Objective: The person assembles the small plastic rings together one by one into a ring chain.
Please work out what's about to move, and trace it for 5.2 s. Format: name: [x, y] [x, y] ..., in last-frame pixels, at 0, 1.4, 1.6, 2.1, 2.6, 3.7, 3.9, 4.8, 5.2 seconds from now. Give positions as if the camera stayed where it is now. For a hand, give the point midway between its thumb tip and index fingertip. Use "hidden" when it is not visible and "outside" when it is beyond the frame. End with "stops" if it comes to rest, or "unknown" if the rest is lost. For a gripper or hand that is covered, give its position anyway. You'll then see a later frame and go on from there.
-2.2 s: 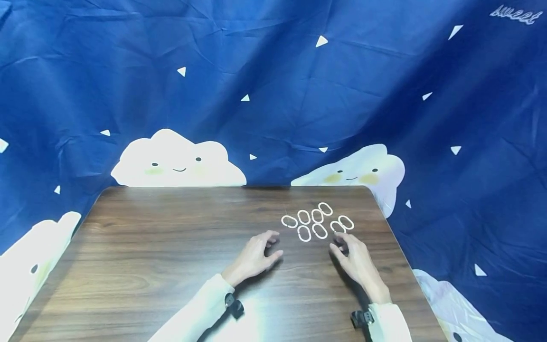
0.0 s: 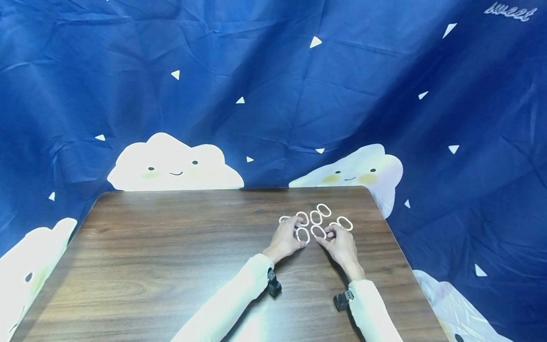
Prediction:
white oval plastic ring: [303, 236] [298, 241] [297, 242] [294, 243] [293, 241] [293, 240] [293, 240] [296, 243] [297, 244]
white oval plastic ring: [318, 232] [317, 235] [317, 237] [316, 240] [314, 240] [309, 240] [307, 242] stops
left hand: [311, 232] [307, 235] [302, 233] [295, 237] [293, 238] [293, 238] [294, 238] [297, 242] [298, 243]
right hand: [327, 234] [328, 237] [329, 238] [329, 239] [328, 239] [321, 241] [320, 241] stops

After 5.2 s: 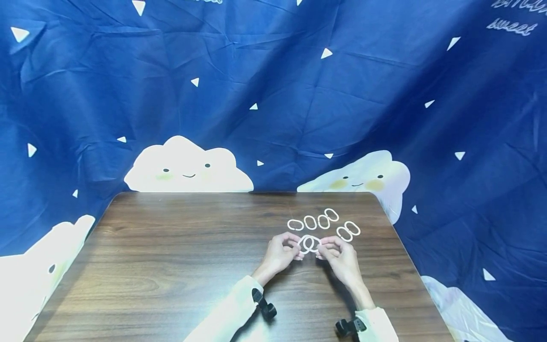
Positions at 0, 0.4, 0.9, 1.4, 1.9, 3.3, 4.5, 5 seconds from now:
white oval plastic ring: [306, 245] [307, 247] [307, 248] [302, 252] [299, 265] [298, 276] stops
white oval plastic ring: [313, 244] [313, 245] [313, 245] [315, 247] [312, 257] [309, 266] stops
left hand: [307, 244] [309, 246] [308, 247] [302, 250] [299, 261] [307, 261] stops
right hand: [325, 244] [325, 245] [326, 246] [327, 246] [325, 255] [321, 261] [322, 257] [336, 249]

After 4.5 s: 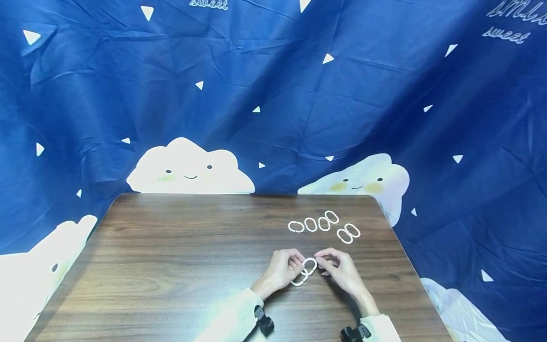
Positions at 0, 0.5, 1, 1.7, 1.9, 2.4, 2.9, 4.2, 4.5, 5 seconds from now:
white oval plastic ring: [344, 237] [344, 237] [344, 237] [344, 237] [345, 235] [345, 236] [343, 237] [336, 244] [332, 247] [324, 251]
right hand: [322, 258] [336, 250] [351, 245] [354, 240] [354, 240] [354, 238] [353, 239] [348, 242] [344, 245] [337, 251]

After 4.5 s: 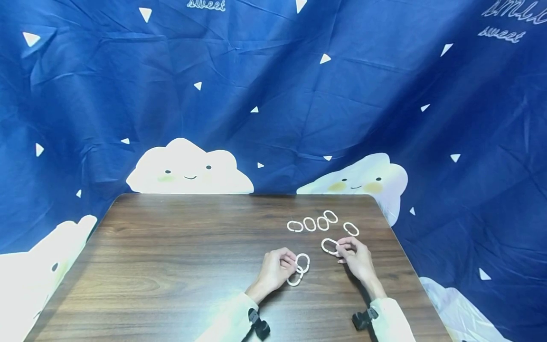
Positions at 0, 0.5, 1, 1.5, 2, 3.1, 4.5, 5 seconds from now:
white oval plastic ring: [331, 246] [323, 251] [318, 254] [313, 257] [311, 259] [307, 260] [311, 258] [312, 259]
right hand: [343, 244] [336, 251] [330, 253] [325, 257] [322, 258] [319, 259] [323, 252] [323, 252]

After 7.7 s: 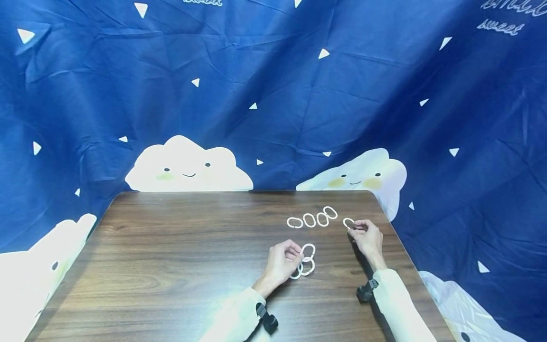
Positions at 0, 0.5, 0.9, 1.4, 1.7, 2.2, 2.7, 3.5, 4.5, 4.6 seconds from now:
white oval plastic ring: [350, 224] [351, 225] [351, 225] [351, 225] [350, 228] [345, 230] [336, 235] [327, 238] [318, 242] [318, 243]
right hand: [358, 226] [361, 225] [359, 225] [358, 226] [358, 228] [358, 230] [348, 234] [340, 237] [331, 242] [330, 242]

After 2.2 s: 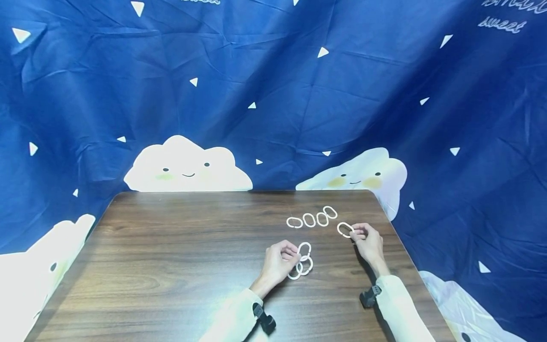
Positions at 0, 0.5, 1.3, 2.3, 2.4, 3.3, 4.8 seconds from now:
white oval plastic ring: [345, 230] [335, 235] [327, 238] [318, 242] [317, 243] [314, 246] [314, 248]
right hand: [358, 229] [348, 234] [340, 238] [330, 242] [329, 242] [325, 245] [325, 245]

